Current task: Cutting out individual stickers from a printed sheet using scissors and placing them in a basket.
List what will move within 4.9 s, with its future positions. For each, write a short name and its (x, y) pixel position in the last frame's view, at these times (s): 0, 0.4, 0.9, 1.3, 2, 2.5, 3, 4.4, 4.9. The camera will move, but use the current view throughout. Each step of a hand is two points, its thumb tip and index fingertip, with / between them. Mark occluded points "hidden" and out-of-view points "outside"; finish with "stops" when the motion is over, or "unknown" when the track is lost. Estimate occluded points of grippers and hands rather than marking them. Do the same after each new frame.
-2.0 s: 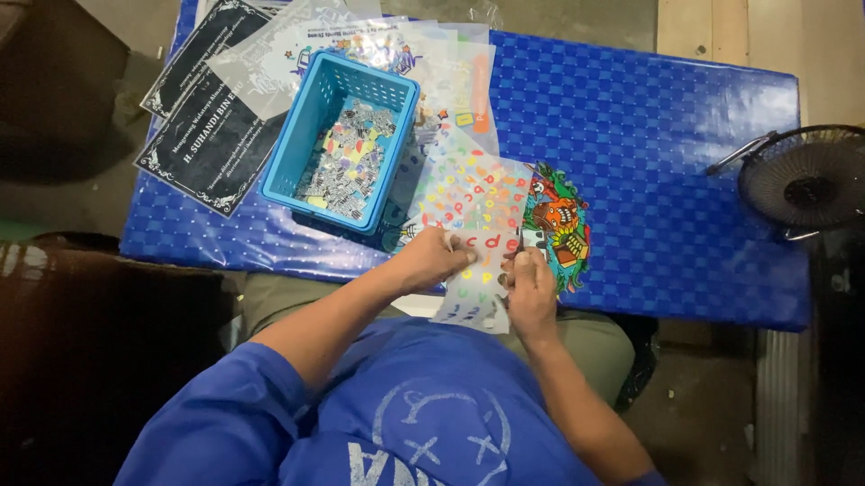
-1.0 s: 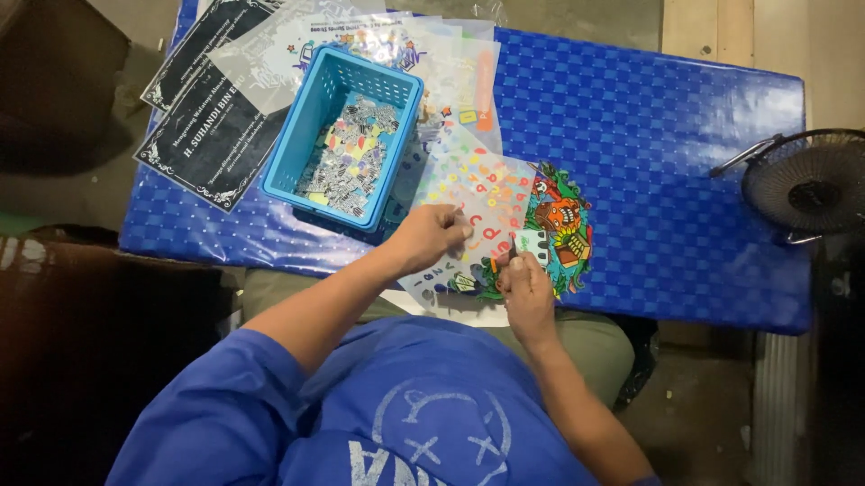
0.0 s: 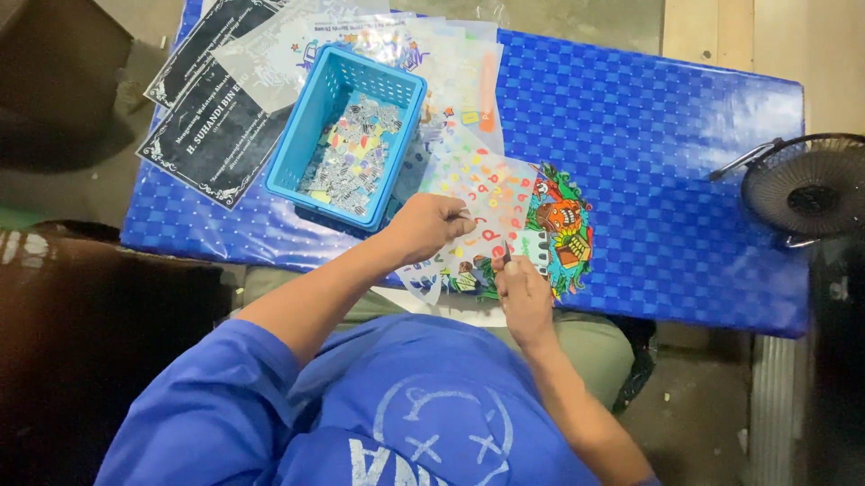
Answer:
small red-handled scissors: (508, 258) (505, 259) (503, 261) (502, 262) (499, 264) (496, 266) (494, 267) hidden hidden
translucent sticker sheet with large letters and numbers: (457, 242) (452, 240) (452, 237) (452, 236) (452, 233) (451, 232) (451, 229) (483, 229) (478, 227)
left hand: (469, 226)/(465, 226) (468, 228)/(460, 231) (470, 225)/(465, 225) (476, 227)/(477, 218) (475, 225)/(477, 218) (474, 226)/(478, 217) (471, 220)/(477, 214) (474, 247)/(465, 251) (471, 265)/(462, 260)
right hand: (515, 262)/(492, 272) (513, 264)/(491, 275) (509, 267)/(487, 276) (507, 270)/(487, 277) (503, 270)/(483, 279) (501, 271)/(482, 281) (498, 272)/(480, 283) (514, 244)/(510, 268) (504, 252)/(500, 271)

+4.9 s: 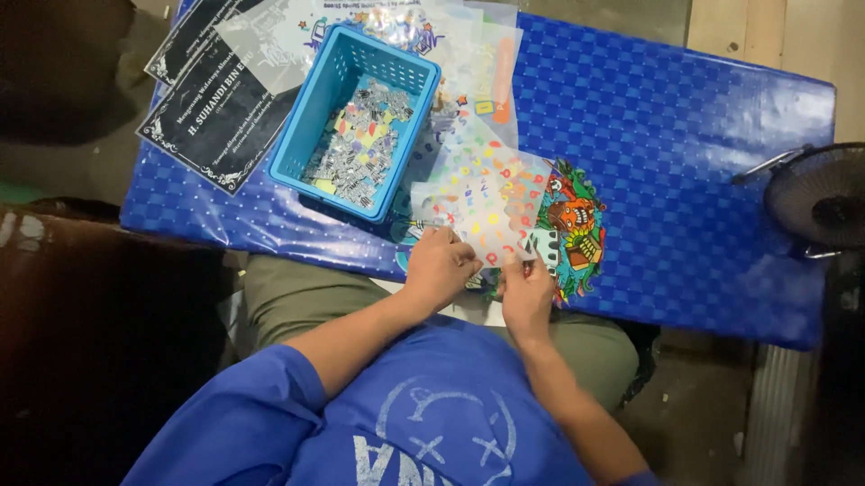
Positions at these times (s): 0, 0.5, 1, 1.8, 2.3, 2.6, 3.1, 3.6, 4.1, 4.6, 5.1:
small red-handled scissors: hidden hidden hidden (538, 268) (497, 287) (493, 287) (495, 282) (496, 283) (499, 281) (502, 276) (504, 273)
translucent sticker sheet with large letters and numbers: (487, 227) (501, 228) (498, 245) (489, 225) (482, 227) (479, 228) (486, 232) (487, 234) (489, 233) (491, 237) (492, 240)
left hand: (477, 265)/(468, 259) (467, 255)/(465, 233) (476, 272)/(476, 266) (484, 242)/(481, 246) (487, 245)/(485, 249) (484, 244)/(483, 247) (491, 252)/(489, 255) (493, 262)/(494, 262) (493, 258)/(492, 260) (497, 261)/(498, 261) (496, 262)/(499, 266)
right hand: (512, 254)/(507, 273) (517, 260)/(498, 277) (496, 265)/(485, 281) (544, 265)/(520, 279) (506, 280)/(483, 283) (501, 281)/(479, 283) (504, 270)/(481, 302) (503, 272)/(485, 306) (507, 270)/(486, 303) (510, 273)/(492, 305) (514, 274)/(499, 305)

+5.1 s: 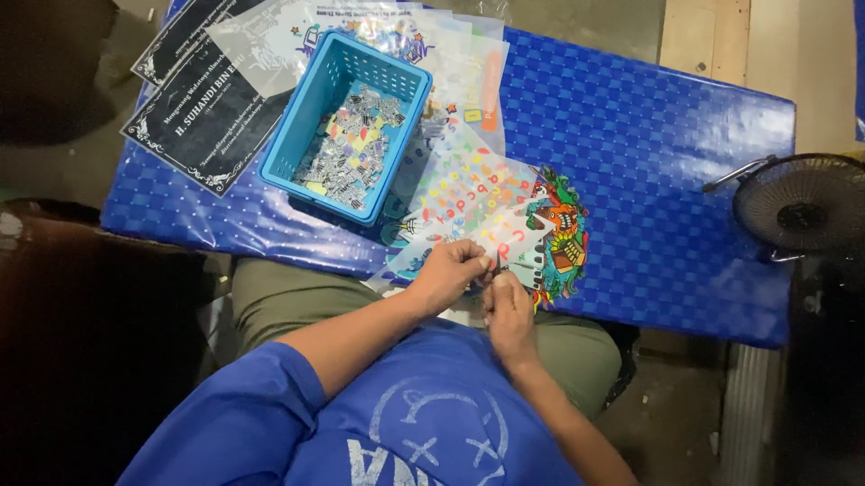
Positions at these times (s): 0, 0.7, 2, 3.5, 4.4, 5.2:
translucent sticker sheet with large letters and numbers: (484, 240) (485, 242) (488, 246) (494, 255) stops

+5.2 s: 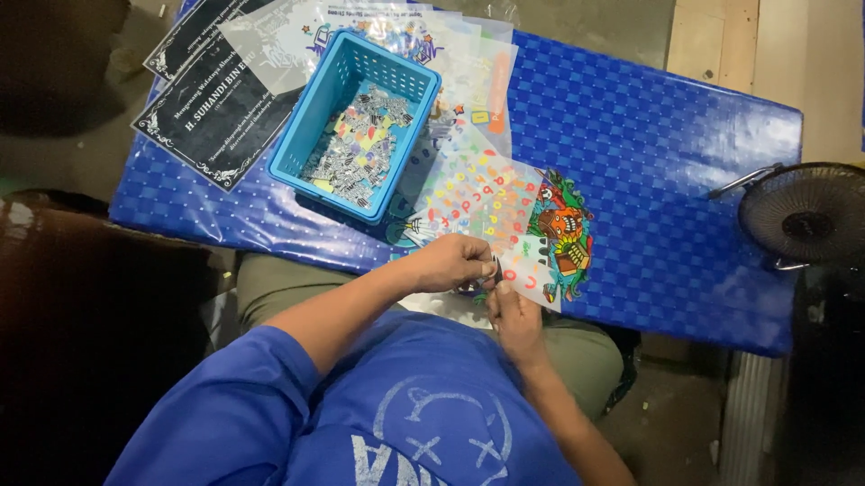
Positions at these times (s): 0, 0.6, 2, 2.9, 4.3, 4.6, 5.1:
small red-handled scissors: (497, 274) (504, 271) (487, 281) (468, 268) (470, 287) stops
translucent sticker sheet with large letters and numbers: (497, 259) (501, 257) (468, 225) stops
left hand: (491, 271)/(487, 278) (498, 277)/(492, 277) (452, 261)/(448, 260) (443, 267)/(442, 268) (455, 261)/(455, 262) (457, 265)/(456, 266) (456, 264)/(456, 270)
right hand: (502, 279)/(491, 315) (509, 275)/(498, 308) (491, 284)/(475, 301) (471, 270)/(461, 292) (475, 286)/(460, 297) stops

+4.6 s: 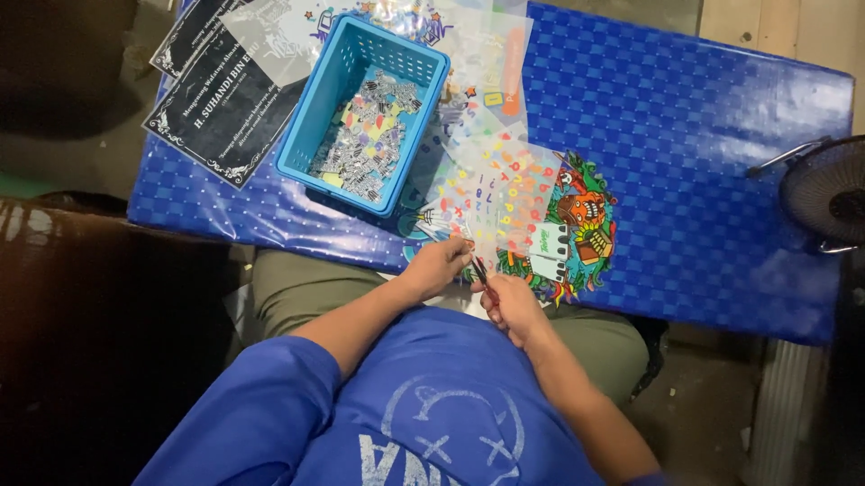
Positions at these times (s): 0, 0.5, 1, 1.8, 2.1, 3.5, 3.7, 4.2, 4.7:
small red-handled scissors: (484, 279) (486, 278) (487, 272) (487, 272) (488, 268) (491, 267) (492, 267) (495, 263) (507, 250)
small red letter e sticker: (472, 251) (474, 253) (480, 264) (481, 268) (482, 264) (483, 259) (485, 256) (488, 254) (500, 242)
left hand: (469, 257)/(469, 258) (469, 256)/(469, 262) (473, 267)/(474, 273) (476, 267)/(473, 276) (477, 263)/(472, 270) (479, 261)/(476, 267) (483, 257)/(475, 264) (484, 254)/(479, 259) (495, 244)/(492, 247)
right hand: (488, 278)/(473, 288) (491, 275)/(475, 286) (489, 268)/(483, 295) (491, 271)/(489, 300) (493, 271)/(493, 300) (497, 270)/(488, 290) (500, 268)/(486, 284) (503, 264)/(488, 280) (513, 258)/(498, 274)

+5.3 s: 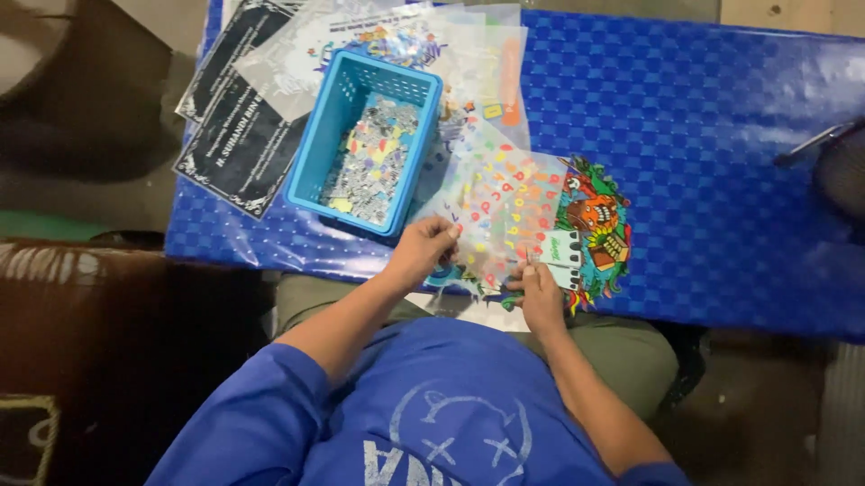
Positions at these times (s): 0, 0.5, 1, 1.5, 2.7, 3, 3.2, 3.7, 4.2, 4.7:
small red-handled scissors: (528, 262) (531, 260) (549, 261) (581, 269) (573, 265) (573, 270) (565, 271) (545, 273) (549, 272) hidden
translucent sticker sheet with large letters and numbers: (487, 232) (487, 232) (487, 232) (475, 215) (507, 188) (470, 216) (473, 224) stops
small red letter e sticker: (456, 231) (354, 173) hidden hidden hidden hidden hidden hidden hidden hidden
left hand: (458, 232)/(459, 238) (354, 175)/(352, 174) (470, 275)/(478, 252) (479, 235)/(489, 201) (463, 189)/(449, 167) (447, 245)/(444, 240) (448, 254)/(448, 256) (450, 261)/(451, 259) stops
right hand: (531, 268)/(518, 272) (532, 265)/(523, 268) (552, 266)/(533, 266) (585, 275)/(567, 272) (563, 269)/(558, 277) (559, 272)/(556, 281) (551, 274)/(546, 276) (531, 275)/(518, 273) (539, 275)/(527, 270) (500, 266)/(499, 253)

